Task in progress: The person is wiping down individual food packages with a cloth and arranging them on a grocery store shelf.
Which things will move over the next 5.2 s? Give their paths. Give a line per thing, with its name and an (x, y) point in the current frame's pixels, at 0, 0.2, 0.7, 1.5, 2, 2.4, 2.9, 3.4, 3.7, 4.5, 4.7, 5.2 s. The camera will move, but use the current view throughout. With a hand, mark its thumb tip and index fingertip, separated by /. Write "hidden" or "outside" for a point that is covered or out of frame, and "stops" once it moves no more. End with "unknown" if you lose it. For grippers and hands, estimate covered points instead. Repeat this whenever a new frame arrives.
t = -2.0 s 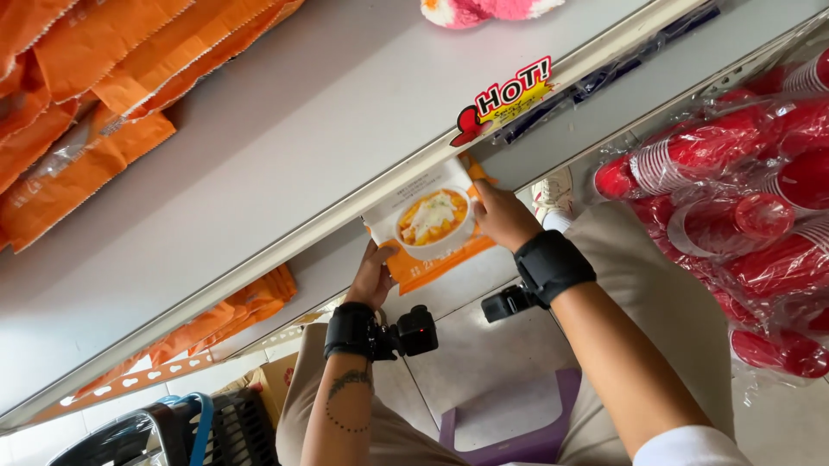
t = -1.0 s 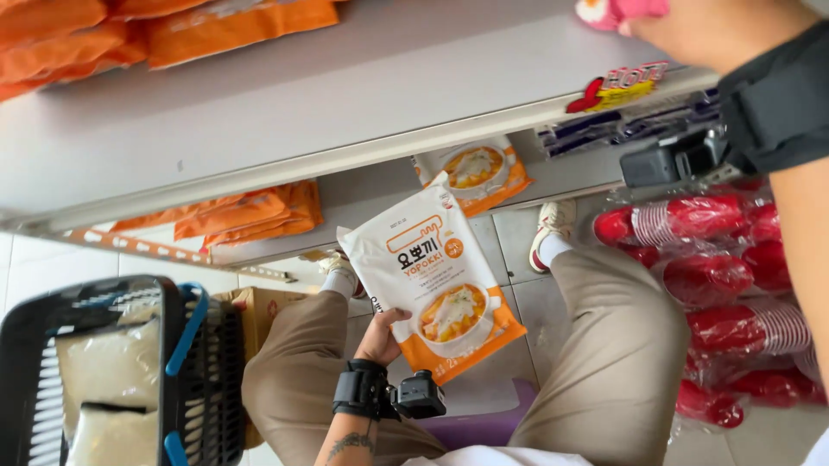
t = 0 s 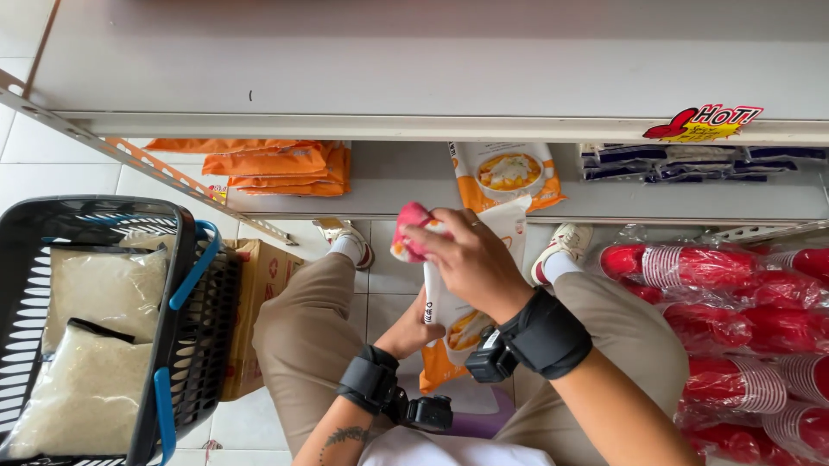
white and orange Yopokki packet: (469, 295) (463, 295) (459, 299) (405, 247) (442, 274) (428, 266) (464, 292) (435, 262) (419, 263) (429, 277) (437, 269) (435, 285)
pink flowered cloth: (414, 233) (464, 202) (458, 209) (442, 326) (407, 272) (436, 310) (448, 234) (464, 275) (502, 188) (468, 298) (467, 290) (433, 250)
left hand: (442, 334)/(445, 274) (436, 331)/(436, 277) (433, 334)/(435, 276) (396, 291)/(398, 263) (402, 287)/(437, 284) (411, 316)/(417, 286) (439, 334)/(448, 301) (415, 318)/(424, 282) (392, 323)/(401, 295) (431, 305)/(439, 291) (380, 290)/(433, 278) (450, 340)/(426, 263)
right hand: (432, 249)/(412, 220) (478, 222)/(460, 196) (477, 235)/(457, 207) (472, 330)/(433, 328) (439, 282)/(394, 271) (463, 317)/(425, 309) (477, 240)/(436, 230) (487, 282)/(449, 273) (507, 208)/(501, 164) (477, 326)/(454, 304) (474, 319)/(459, 282) (443, 274)/(441, 224)

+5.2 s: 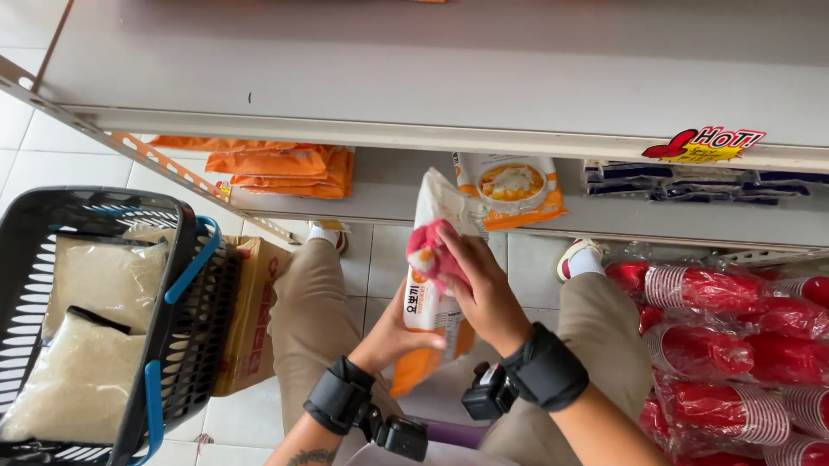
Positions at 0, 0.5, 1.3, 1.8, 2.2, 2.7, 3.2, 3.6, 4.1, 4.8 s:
white and orange Yopokki packet: (434, 287) (446, 284) (427, 286) (396, 251) (403, 247) (451, 286) (426, 263) (448, 290) (447, 287) (408, 261)
pink flowered cloth: (434, 252) (463, 210) (489, 216) (486, 293) (434, 350) (455, 240) (470, 317) (502, 229) (504, 222) (460, 337)
left hand: (445, 344)/(426, 265) (436, 336)/(424, 270) (412, 343)/(405, 280) (392, 296)/(376, 249) (404, 286)/(384, 245) (446, 337)/(435, 277) (415, 330)/(411, 275) (434, 352)/(434, 291) (428, 346)/(429, 285) (407, 295)/(395, 259)
right hand: (442, 277)/(443, 226) (481, 232)/(468, 189) (497, 244)/(492, 205) (498, 307)/(482, 290) (445, 361)/(420, 358) (469, 270)/(455, 231) (492, 329)/(467, 315) (508, 255)/(500, 217) (514, 245)/(507, 213) (480, 347)/(459, 338)

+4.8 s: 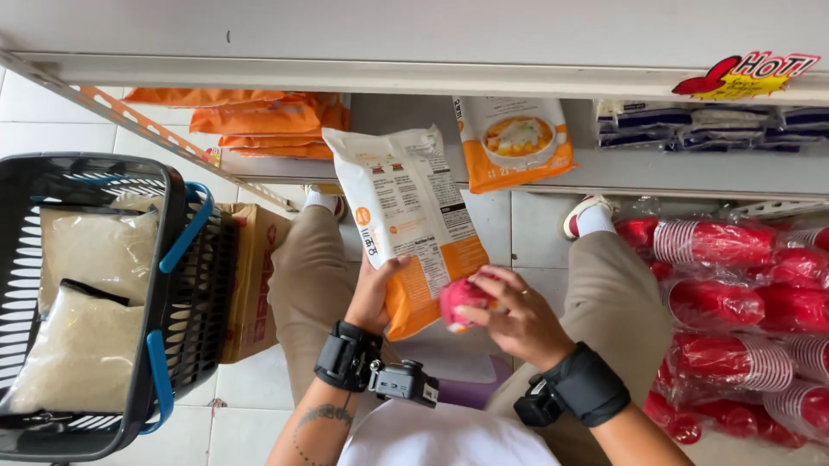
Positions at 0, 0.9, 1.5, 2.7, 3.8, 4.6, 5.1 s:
white and orange Yopokki packet: (407, 227) (392, 217) (454, 238) (549, 278) hidden outside outside
pink flowered cloth: (464, 303) (441, 257) (650, 148) outside stops
left hand: (407, 262)/(392, 225) (391, 274)/(377, 227) (420, 304)/(422, 239) (498, 377)/(565, 331) outside outside outside
right hand: (484, 313)/(463, 306) (464, 273)/(440, 243) (656, 189)/(674, 182) (569, 318)/(608, 264) unknown

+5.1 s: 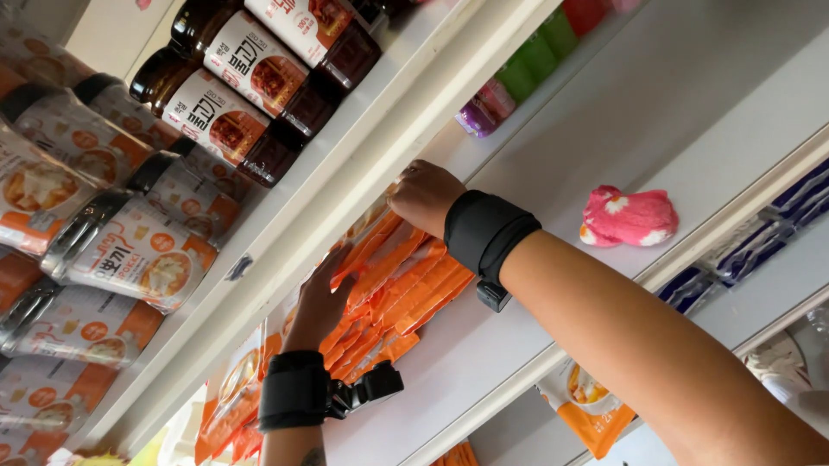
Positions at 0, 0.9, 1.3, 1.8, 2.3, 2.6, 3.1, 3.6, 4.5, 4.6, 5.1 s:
white and orange Yopokki packet: (589, 399) (589, 399) (573, 398) (636, 439) outside outside outside outside outside outside outside
pink flowered cloth: (628, 217) (628, 217) (628, 217) (628, 217) (628, 217) (611, 231) outside outside (518, 429) (541, 415) (537, 419)
left hand: (356, 276)/(346, 244) (388, 321)/(376, 300) (532, 457)/(534, 452) (590, 441)/(589, 435) outside outside outside outside outside outside outside
right hand: (406, 206)/(409, 207) (450, 308)/(432, 283) (609, 408)/(599, 388) (673, 410)/(659, 378) (615, 352)/(607, 332) (641, 236)/(616, 206) outside outside (549, 433)/(509, 421) (572, 418)/(533, 407) (567, 423)/(529, 411)

